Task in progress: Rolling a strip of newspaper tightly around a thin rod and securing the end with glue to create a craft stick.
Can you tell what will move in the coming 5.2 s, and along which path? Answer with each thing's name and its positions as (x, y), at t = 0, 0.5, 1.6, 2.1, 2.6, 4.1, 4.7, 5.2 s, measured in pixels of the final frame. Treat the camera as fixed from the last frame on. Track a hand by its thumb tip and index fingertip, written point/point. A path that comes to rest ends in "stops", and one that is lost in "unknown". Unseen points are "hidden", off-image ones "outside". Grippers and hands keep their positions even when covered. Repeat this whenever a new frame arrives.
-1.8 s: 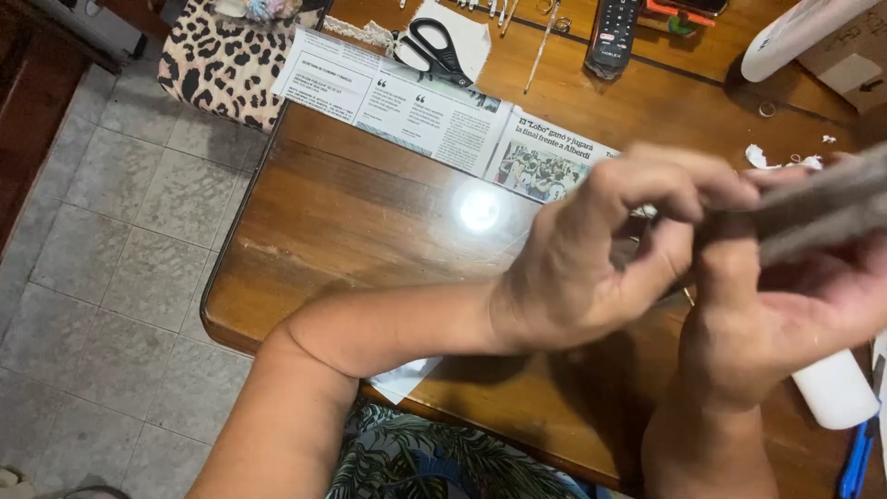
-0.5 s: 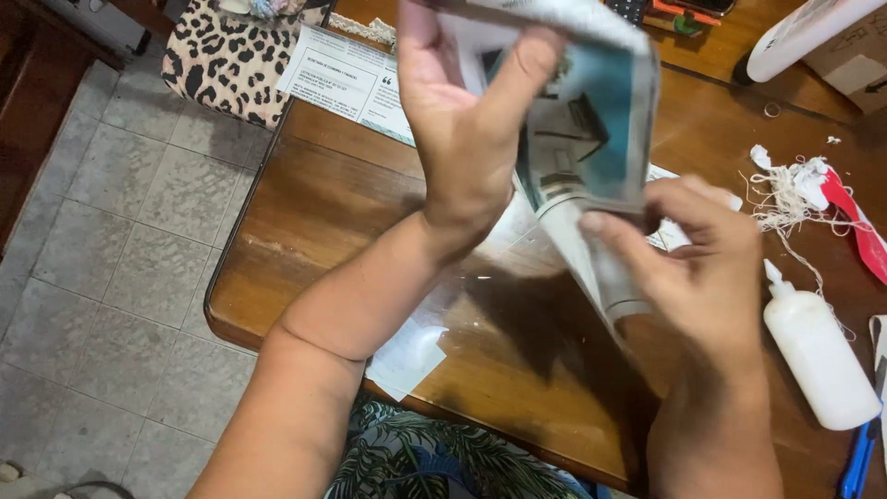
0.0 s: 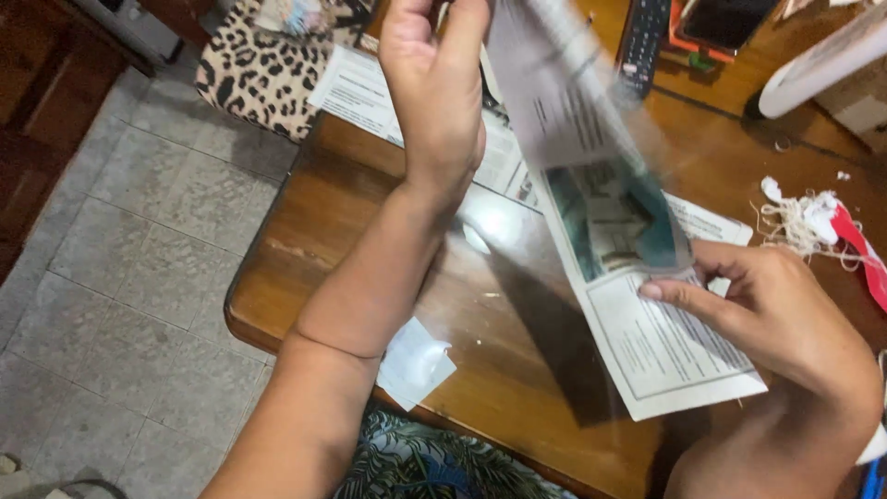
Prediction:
newspaper piece with house photo: (589, 173) (543, 102) (535, 123) (599, 167) (751, 171) (674, 232) (791, 195) (757, 156)
left hand: outside outside outside (557, 22)/outside (686, 200)/(721, 170) (689, 237)/(690, 222) (616, 241)/(708, 143) (570, 243)/(604, 183)
right hand: (648, 294)/(650, 293) (634, 293)/(653, 299) (704, 261)/(693, 249) (707, 247)/(694, 253) (825, 173)/(720, 122) (712, 221)/(713, 144) (836, 156)/(774, 186) unknown

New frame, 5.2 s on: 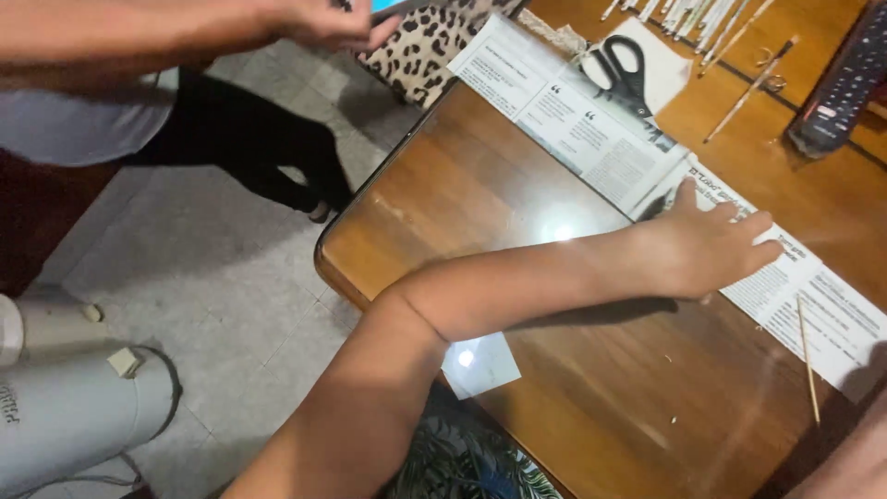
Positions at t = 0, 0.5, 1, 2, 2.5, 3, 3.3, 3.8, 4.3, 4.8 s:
newspaper strip with sports headline: (665, 187) (660, 181) (668, 187) (577, 249) (560, 269) (556, 270) (543, 273) (528, 294) (517, 238) (548, 257)
thin wooden rod: (808, 358) (808, 358) (813, 395) (826, 355) (792, 372) (763, 387) (768, 383) (780, 375) (799, 365) (789, 380)
left hand: (698, 299)/(767, 246) (677, 284)/(736, 226) (689, 278)/(723, 231) (602, 333)/(622, 286) (560, 350)/(593, 300) (532, 314)/(564, 295) (506, 286)/(555, 285) (530, 292)/(556, 261) (563, 255)/(579, 217) (599, 344)/(632, 328)

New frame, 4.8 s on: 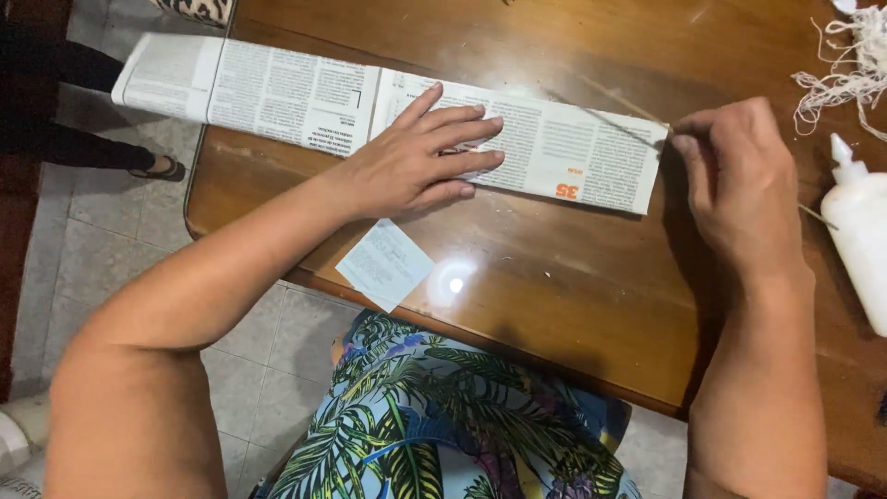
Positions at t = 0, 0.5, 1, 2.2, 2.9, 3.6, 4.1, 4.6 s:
newspaper strip with sports headline: (381, 118) (367, 96) (360, 91) (365, 82) (368, 88) (363, 87) (350, 75) (343, 22)
thin wooden rod: (679, 150) (635, 195) (601, 188) (590, 179) (580, 185) (580, 186) (593, 206) (579, 197)
left hand: (474, 190)/(499, 159) (528, 199)/(545, 169) (553, 193)/(549, 169) (550, 164)/(551, 174) (547, 167)/(553, 172) (475, 210)/(512, 142) (347, 133)/(356, 24) (360, 8)/(341, 34)
right hand: (686, 136)/(686, 129) (593, 179)/(593, 168) (613, 221)/(620, 192) (636, 186)/(637, 176) (624, 198)/(635, 182) (598, 177)/(603, 193) (630, 192)/(637, 215) unknown

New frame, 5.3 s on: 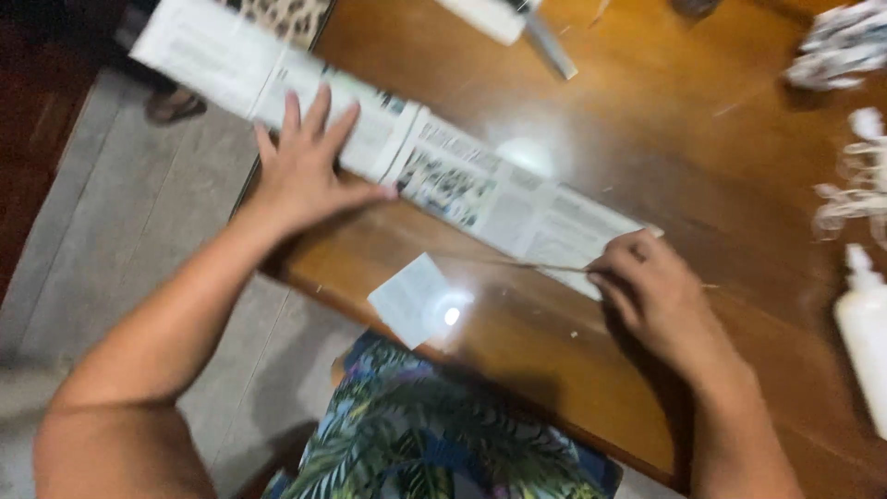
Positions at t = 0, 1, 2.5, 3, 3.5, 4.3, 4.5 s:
newspaper strip with sports headline: (402, 150) (416, 146) (408, 148) (406, 143) (421, 147) (402, 147) (401, 149)
thin wooden rod: (575, 270) (601, 263) (599, 264) (596, 258) (608, 265) stops
left hand: (391, 203)/(354, 113) (562, 281)/(579, 256) (556, 245)/(559, 247) (543, 261)/(567, 240) (532, 258)/(566, 255) (544, 243)/(562, 244) (548, 247)/(563, 249)
right hand: (593, 283)/(595, 271) (618, 297)/(616, 269) (618, 276)/(625, 264) (619, 272)/(624, 274) (629, 272)/(631, 273) stops

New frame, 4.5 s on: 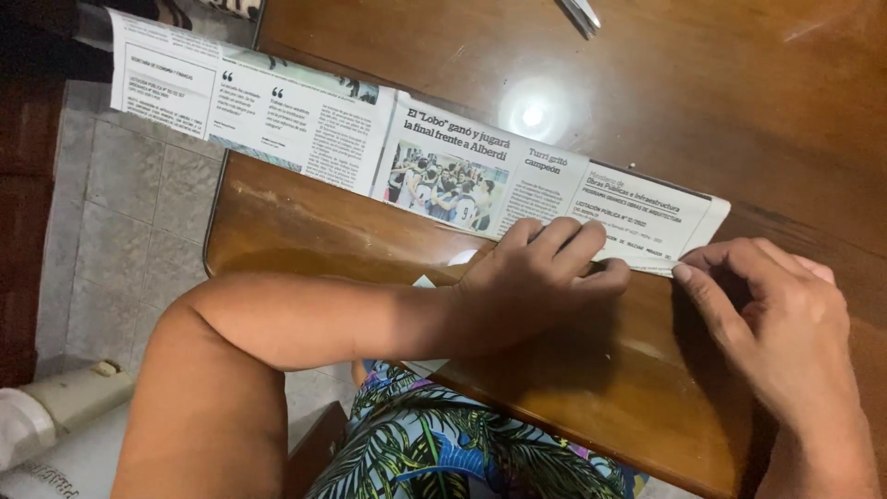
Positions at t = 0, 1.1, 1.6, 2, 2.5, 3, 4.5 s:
newspaper strip with sports headline: (388, 146) (413, 146) (393, 148) (392, 141) (401, 144) (389, 157) (392, 147)
thin wooden rod: (651, 270) (686, 274) (664, 276) (627, 269) (656, 278) (657, 292) (630, 281)
left hand: (583, 255)/(603, 263) (599, 252)/(601, 261) (582, 271)/(593, 265) (581, 278)/(595, 273) (599, 257)/(602, 259) (586, 278)/(592, 280) (578, 281)/(592, 270)
right hand: (683, 274)/(695, 277) (761, 265)/(761, 255) (624, 272)/(631, 268) (634, 274)/(647, 268) (688, 289)/(701, 280) (615, 288)/(624, 282) (649, 282)/(665, 285)

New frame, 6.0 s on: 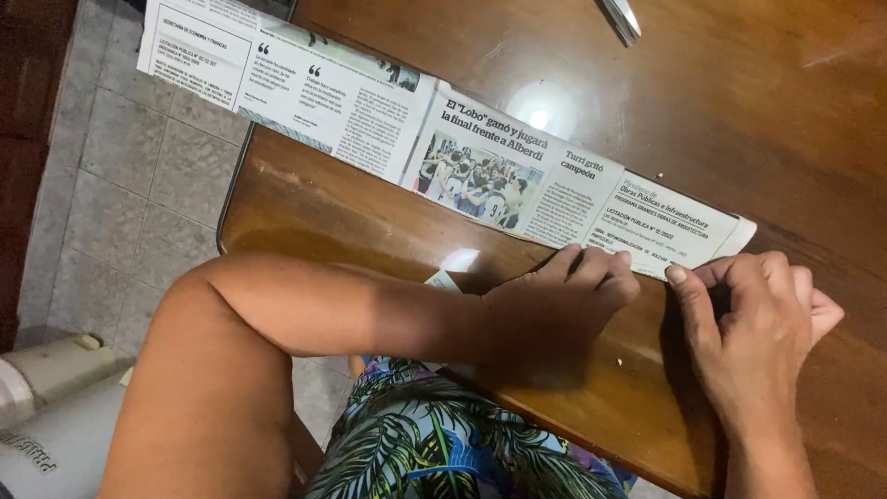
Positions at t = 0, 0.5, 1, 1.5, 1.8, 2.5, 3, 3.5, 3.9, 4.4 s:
newspaper strip with sports headline: (425, 134) (428, 136) (431, 136) (443, 127) (427, 138) (429, 138) (434, 129) (433, 130) (431, 138) (427, 146)
thin wooden rod: (654, 279) (664, 279) (677, 278) (691, 276) (684, 287) (676, 287) (648, 279) (648, 278) (650, 281) (688, 287)
left hand: (581, 341)/(620, 276) (608, 300)/(615, 275) (605, 278)/(619, 276) (627, 275)/(645, 264) (599, 270)/(638, 274) (615, 280)/(604, 280) (611, 287)/(612, 285) (611, 288)/(622, 279) (613, 293)/(624, 279) (618, 296)/(633, 272)
right hand: (674, 272)/(697, 287) (658, 286)/(678, 288) (648, 299)/(706, 282) (653, 288)/(677, 277) (656, 283)/(663, 273) (654, 280)/(667, 279) (662, 277)/(683, 288) (662, 272)/(685, 286) (668, 267)/(694, 279) (634, 309)/(652, 280)

